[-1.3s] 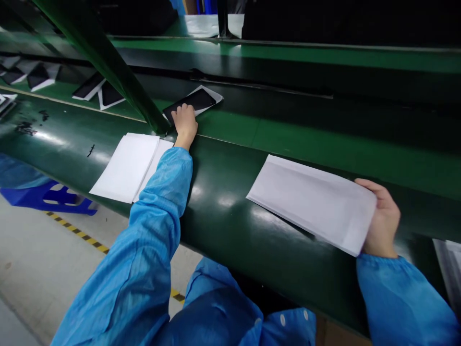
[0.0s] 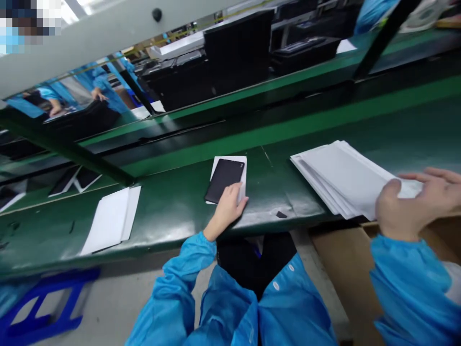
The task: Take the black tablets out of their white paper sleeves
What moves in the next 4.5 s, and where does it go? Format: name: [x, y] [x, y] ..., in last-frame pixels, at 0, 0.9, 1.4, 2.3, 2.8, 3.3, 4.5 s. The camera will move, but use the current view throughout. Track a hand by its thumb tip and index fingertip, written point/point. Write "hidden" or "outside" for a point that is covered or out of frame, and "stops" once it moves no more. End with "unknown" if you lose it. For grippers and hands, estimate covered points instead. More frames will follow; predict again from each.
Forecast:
black tablet: [225, 180] [211, 162] [230, 139] [226, 147] [225, 153] [225, 157] hidden
white paper sleeve: [235, 170] [214, 170] [220, 166] [182, 174] [183, 173] [196, 165] [257, 138]
left hand: [241, 196]/[243, 185] [220, 185]/[221, 187] [228, 197]/[227, 192] [190, 176]/[189, 182] [193, 176]/[190, 183] [209, 179]/[205, 186] [203, 169]/[198, 166]
right hand: [376, 183]/[386, 181] [228, 168]/[230, 160] [239, 159]/[239, 152] [237, 160]/[237, 154] [234, 163]/[236, 157] [227, 173]/[228, 170] [259, 153]/[264, 147]

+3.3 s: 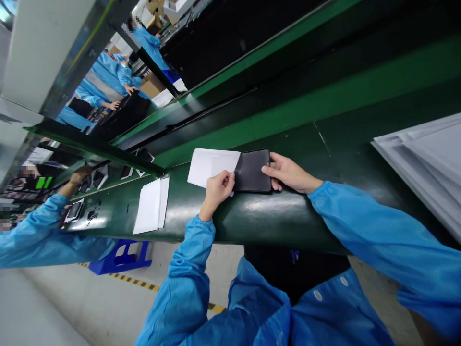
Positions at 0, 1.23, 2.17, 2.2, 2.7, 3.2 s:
white paper sleeve: [212, 168] [289, 129] outside outside outside outside
stack of white sleeved tablets: [427, 171] [427, 171] outside outside outside outside
left hand: [233, 175]/[230, 183] [227, 162]/[222, 158] outside/[456, 144] outside outside outside
right hand: [256, 173]/[259, 165] [311, 143]/[322, 131] outside unknown

